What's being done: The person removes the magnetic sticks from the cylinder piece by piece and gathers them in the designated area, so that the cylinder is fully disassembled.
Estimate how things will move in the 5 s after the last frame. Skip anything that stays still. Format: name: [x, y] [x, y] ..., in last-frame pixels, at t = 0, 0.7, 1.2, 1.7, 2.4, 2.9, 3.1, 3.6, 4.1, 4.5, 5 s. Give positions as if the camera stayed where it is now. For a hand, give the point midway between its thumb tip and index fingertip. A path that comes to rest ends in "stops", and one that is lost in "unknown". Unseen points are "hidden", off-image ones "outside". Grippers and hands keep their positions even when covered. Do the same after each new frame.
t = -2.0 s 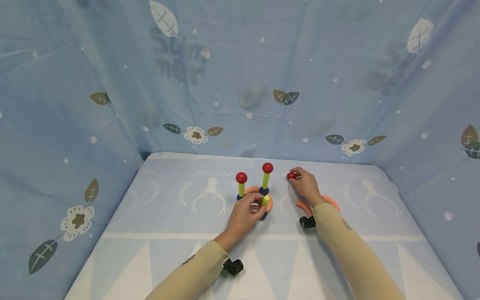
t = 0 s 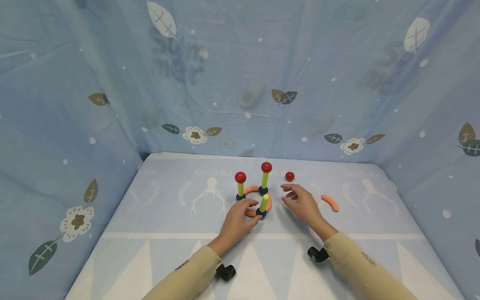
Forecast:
lime green magnetic stick: [264, 203] [264, 203] [264, 203] [265, 202] [277, 200] [287, 202] [291, 202] [294, 201] stops
right hand: [279, 193] [263, 206] [261, 206] [262, 206] [274, 205] [287, 208] [291, 206] [294, 204] [294, 202] [290, 201] [281, 203]

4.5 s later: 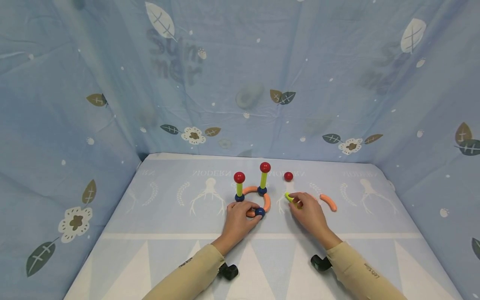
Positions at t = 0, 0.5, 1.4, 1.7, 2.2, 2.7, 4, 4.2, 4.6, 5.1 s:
red magnetic ball: [239, 178] [239, 178] [239, 178] [239, 178] [239, 178] [239, 178] [226, 171] stops
left hand: [259, 213] [254, 211] [228, 188] [231, 182] [238, 177] [239, 177] [226, 169] stops
right hand: [288, 201] [279, 203] [245, 198] [240, 190] [237, 187] stops

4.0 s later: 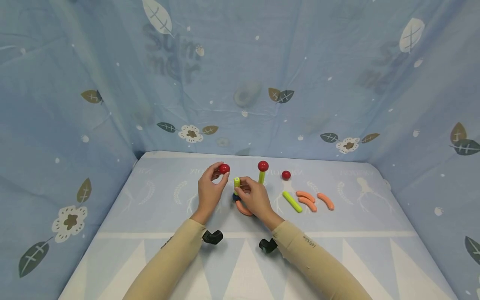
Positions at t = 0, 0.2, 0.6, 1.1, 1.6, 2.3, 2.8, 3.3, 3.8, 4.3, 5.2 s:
left hand: [223, 168] [221, 171] [222, 174] [223, 171] [222, 170] [220, 173] [220, 177] [222, 180] [226, 184] [232, 186] [235, 189]
right hand: [233, 186] [233, 186] [232, 186] [231, 186] [231, 186] [231, 186] [231, 186] [234, 189] [238, 195] stops

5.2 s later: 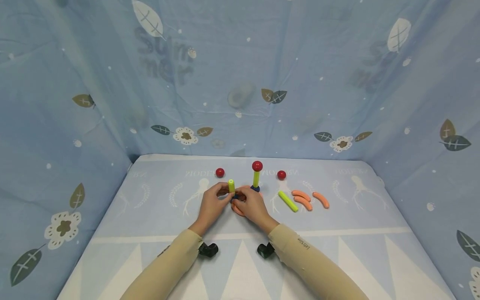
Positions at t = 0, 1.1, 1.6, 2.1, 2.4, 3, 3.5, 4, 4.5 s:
lime green magnetic stick: [232, 187] [225, 179] [216, 181] [206, 190] [202, 192] stops
left hand: [231, 190] [225, 182] [214, 184] [202, 195] [197, 197] [197, 195] [200, 191] [214, 187] [235, 181]
right hand: [231, 196] [231, 197] [230, 197] [230, 197] [230, 197] [230, 198] [231, 197] [238, 195] [258, 185]

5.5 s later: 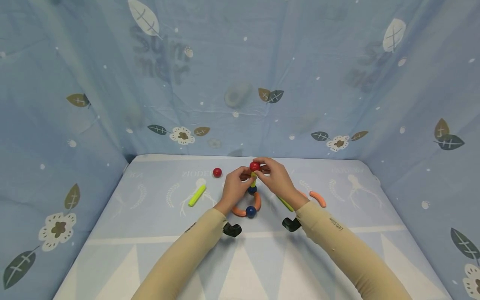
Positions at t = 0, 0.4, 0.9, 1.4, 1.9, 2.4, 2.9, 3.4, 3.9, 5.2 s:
red magnetic ball: [254, 167] [257, 165] [265, 170] [266, 173] stops
right hand: [252, 166] [255, 165] [262, 171] [263, 174] [263, 174] [262, 175] [263, 175] [262, 176] [259, 182] [250, 188]

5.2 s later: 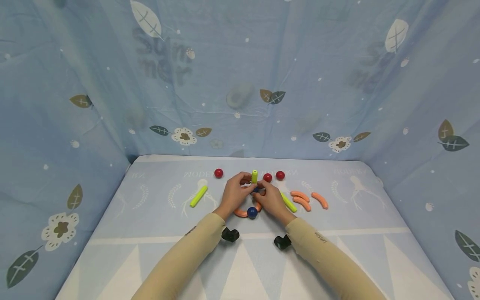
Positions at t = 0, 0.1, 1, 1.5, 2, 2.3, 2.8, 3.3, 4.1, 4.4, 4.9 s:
lime green magnetic stick: [254, 178] [255, 178] [254, 178] [253, 177] [247, 173] [243, 178] [218, 178] [201, 183] [186, 191] stops
left hand: [253, 181] [253, 181] [252, 180] [251, 179] [246, 175] [241, 181] [216, 180] [198, 185] [181, 193] stops

